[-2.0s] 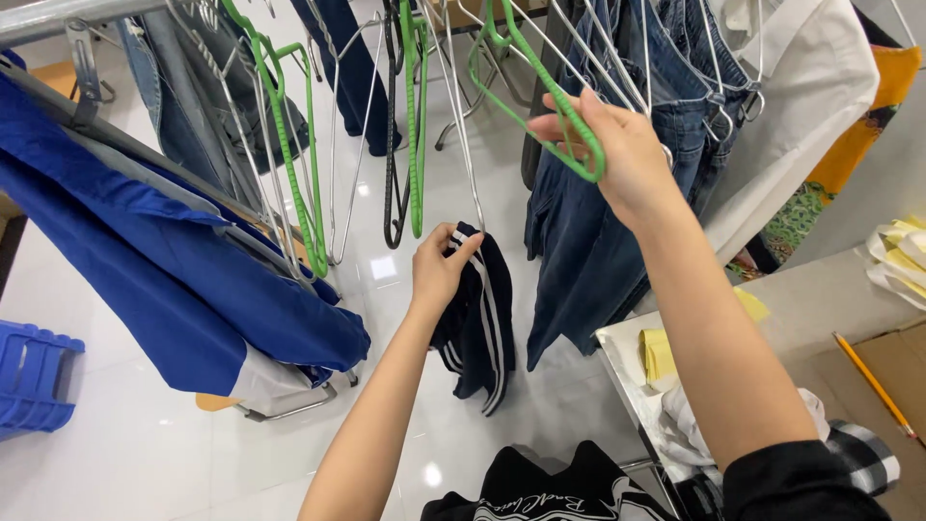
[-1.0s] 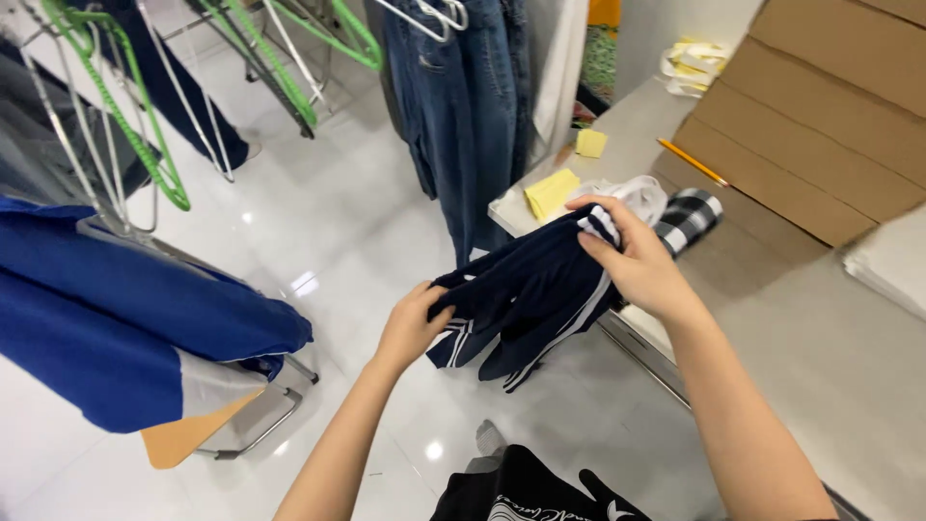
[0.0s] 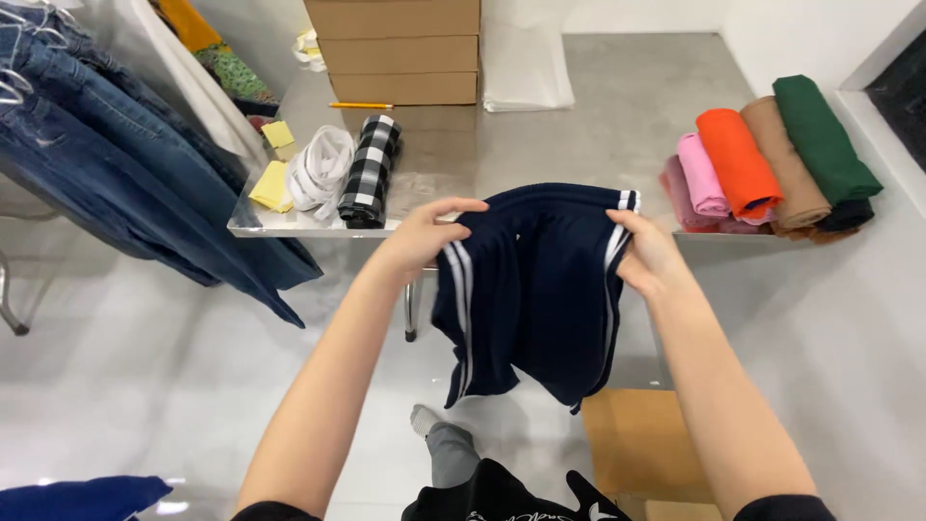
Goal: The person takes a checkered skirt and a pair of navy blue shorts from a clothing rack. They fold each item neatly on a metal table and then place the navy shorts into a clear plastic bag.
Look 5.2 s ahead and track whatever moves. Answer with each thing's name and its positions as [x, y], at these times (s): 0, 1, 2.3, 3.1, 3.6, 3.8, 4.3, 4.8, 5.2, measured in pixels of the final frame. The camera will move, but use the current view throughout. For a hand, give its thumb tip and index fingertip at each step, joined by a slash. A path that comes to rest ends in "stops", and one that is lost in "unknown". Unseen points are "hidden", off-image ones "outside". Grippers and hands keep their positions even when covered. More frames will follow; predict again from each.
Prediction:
navy blue shorts with white stripes: [535, 287] [559, 308] [600, 308] [628, 221] [605, 130] [608, 94] [600, 129] [594, 120] [593, 134]
left hand: [466, 232]/[483, 204] [541, 264]/[517, 180] [467, 297]/[467, 286] [490, 256]/[484, 254] [498, 170]/[498, 175] [501, 137]/[500, 142] [521, 133]/[520, 139] [538, 116]/[531, 128] [547, 133]/[531, 135]
right hand: [609, 211]/[604, 207] [609, 259]/[604, 220] [705, 271]/[715, 231] [752, 110]/[786, 84] outside outside [643, 11]/[648, 10] [594, 63]/[596, 59] [581, 80]/[598, 71]

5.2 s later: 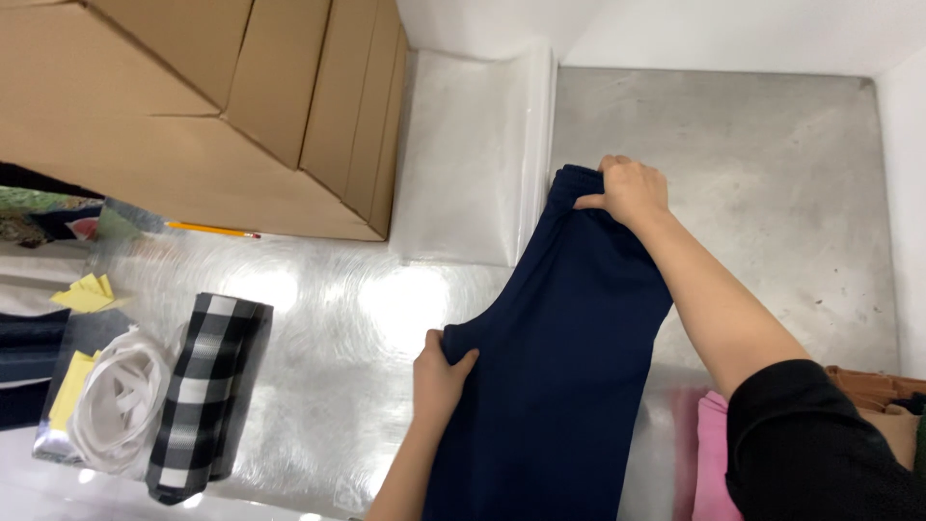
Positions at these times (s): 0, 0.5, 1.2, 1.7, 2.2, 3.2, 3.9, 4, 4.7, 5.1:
navy blue shorts with white stripes: [557, 355] [563, 401] [558, 402] [557, 418] [557, 444] [539, 467] [503, 458] [497, 452] [479, 500] outside
left hand: [475, 351]/[450, 347] [529, 386]/[506, 361] [520, 417]/[511, 366] [547, 438]/[554, 371] [550, 393]/[548, 346] [522, 357]/[486, 356] [468, 405]/[477, 338] [454, 392]/[467, 330] [418, 466]/[423, 457] [434, 518]/[429, 435]
right hand: [571, 205]/[609, 182] [583, 251]/[597, 223] [585, 257]/[597, 236] [583, 299]/[592, 282] [588, 356]/[578, 339] [585, 410]/[578, 375] [572, 414]/[583, 362] [570, 400]/[571, 354] [491, 466]/[477, 385] [486, 465]/[456, 449]

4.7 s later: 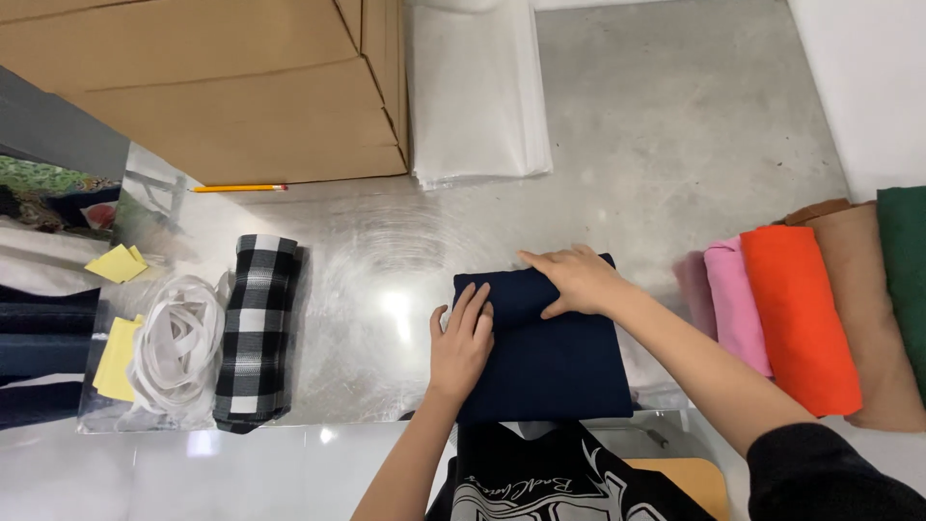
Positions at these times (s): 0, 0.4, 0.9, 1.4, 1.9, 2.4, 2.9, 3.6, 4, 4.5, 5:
navy blue shorts with white stripes: [543, 340] [531, 359] [530, 374] [522, 344] [521, 344] [526, 334] [524, 339] [532, 334] [533, 346] [529, 349] [521, 345]
left hand: [485, 319]/[489, 308] [506, 362]/[489, 293] [491, 367]/[479, 316] [479, 270]/[489, 248] [489, 310]/[488, 243] [481, 287]/[486, 246] [484, 308]/[487, 269] [488, 297]/[486, 229] [487, 314]/[493, 287] [484, 327]/[492, 288] [491, 318]/[497, 247]
right hand: [546, 317]/[520, 254] [543, 310]/[516, 298] [546, 363]/[529, 324] [558, 297]/[542, 256] [527, 338]/[522, 292] [544, 298]/[551, 249] [539, 314]/[539, 263] [536, 277]/[528, 245] [536, 324]/[527, 282] [534, 324]/[537, 271] [533, 308]/[523, 272]

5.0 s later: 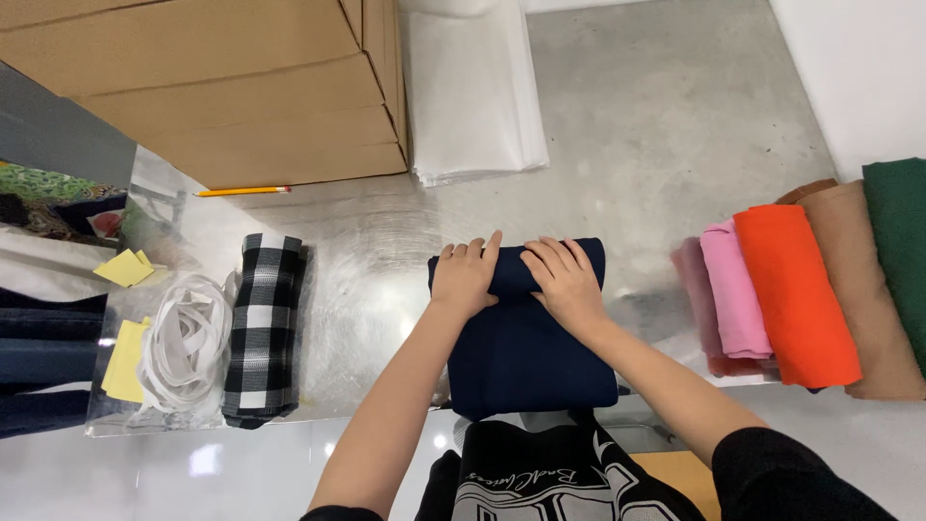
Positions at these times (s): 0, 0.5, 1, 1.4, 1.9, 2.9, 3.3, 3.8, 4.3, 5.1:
navy blue shorts with white stripes: [524, 327] [531, 340] [524, 324] [530, 333] [528, 326] [512, 290] [512, 282] [496, 287] [369, 341] [311, 309]
left hand: [494, 303]/[497, 232] [499, 325]/[511, 294] [501, 300]/[497, 230] [496, 293]/[502, 259] [501, 300]/[490, 235] [484, 278]/[475, 242] [487, 301]/[475, 250] [502, 332]/[474, 288] [390, 381]/[358, 315] [334, 326]/[339, 287]
right hand: [534, 290]/[523, 253] [553, 338]/[536, 271] [537, 278]/[512, 237] [526, 305]/[529, 250] [532, 287]/[527, 244] [535, 278]/[511, 233] [525, 304]/[516, 253] [539, 288]/[513, 252] [392, 329]/[366, 287] [498, 329]/[501, 302]

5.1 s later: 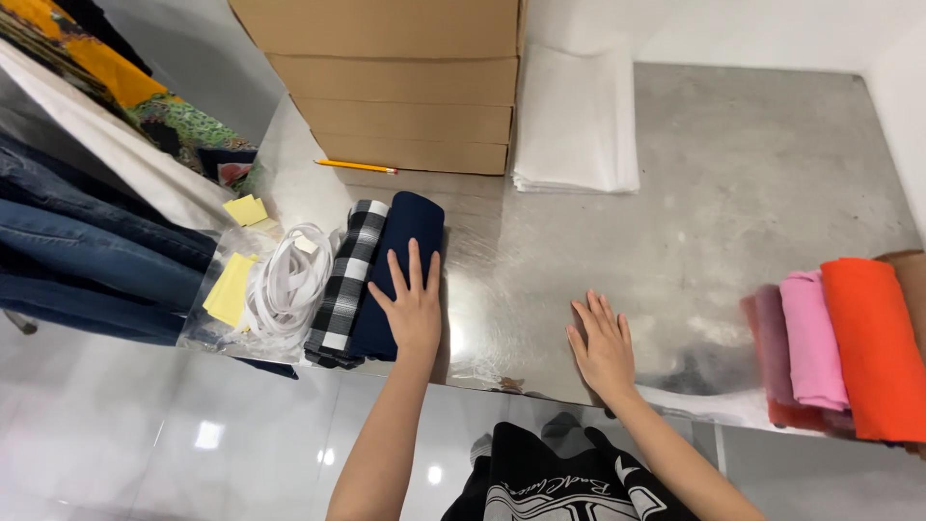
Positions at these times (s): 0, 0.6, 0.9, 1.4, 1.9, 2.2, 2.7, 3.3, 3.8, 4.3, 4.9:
clear plastic bag: hidden hidden hidden hidden hidden hidden hidden [577, 116] [579, 116] [600, 246] [605, 254]
left hand: [421, 289]/[436, 254] [507, 326]/[498, 296] [510, 334]/[498, 303] [511, 340]/[496, 307] [503, 336]/[495, 305] [499, 327]/[496, 299] [528, 283]/[517, 257] [536, 277]/[521, 250] [532, 280]/[518, 250] [545, 244]/[542, 242] [561, 262]/[569, 277]
right hand: [568, 328]/[573, 304] [653, 350]/[674, 329] [654, 356]/[673, 333] [647, 360]/[668, 335] [634, 361]/[665, 335] [640, 348]/[666, 325] [614, 263]/[632, 237] [609, 180]/[627, 155] [630, 171]/[633, 173] [687, 276]/[683, 274] [607, 291]/[606, 292]

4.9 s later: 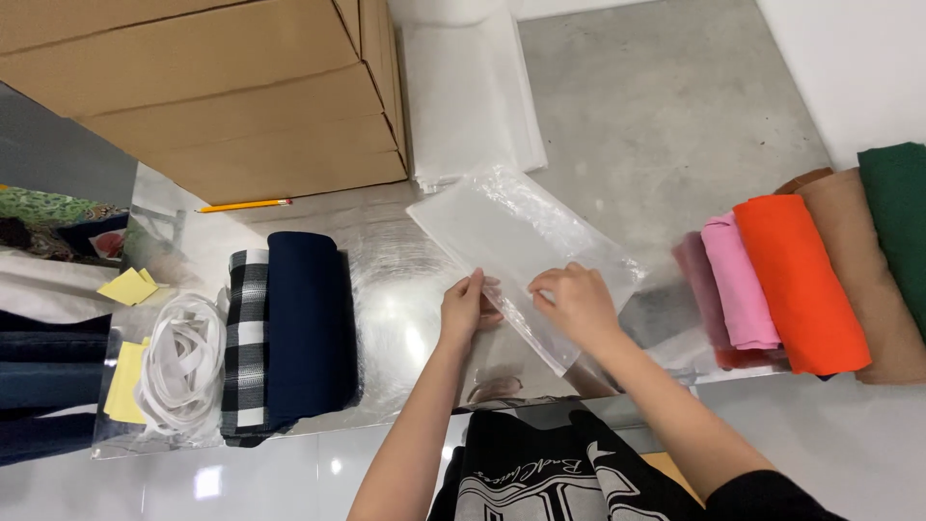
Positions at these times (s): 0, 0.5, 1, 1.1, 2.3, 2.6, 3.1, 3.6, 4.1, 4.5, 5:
clear plastic bag: [524, 253] [528, 202] [522, 242] [525, 242] [528, 245] [529, 247] [530, 243] [532, 253] [533, 271] [552, 271] [558, 226]
left hand: [482, 271]/[496, 282] [475, 316]/[476, 323] [518, 358]/[524, 341] [490, 353]/[491, 325] [492, 374]/[494, 369] [495, 375]/[498, 369] [505, 367]/[499, 342] [506, 322]/[509, 283] [496, 340]/[499, 296] [498, 347]/[509, 312] [511, 353]/[524, 311]
right hand: [533, 294]/[533, 294] [600, 97]/[614, 52] [590, 305]/[601, 272] [591, 344]/[590, 315] [661, 344]/[658, 341] [634, 351]/[634, 340] [513, 391]/[512, 356] [527, 304]/[533, 271] [501, 261]/[509, 206] [515, 246]/[519, 179] [525, 307]/[527, 260]

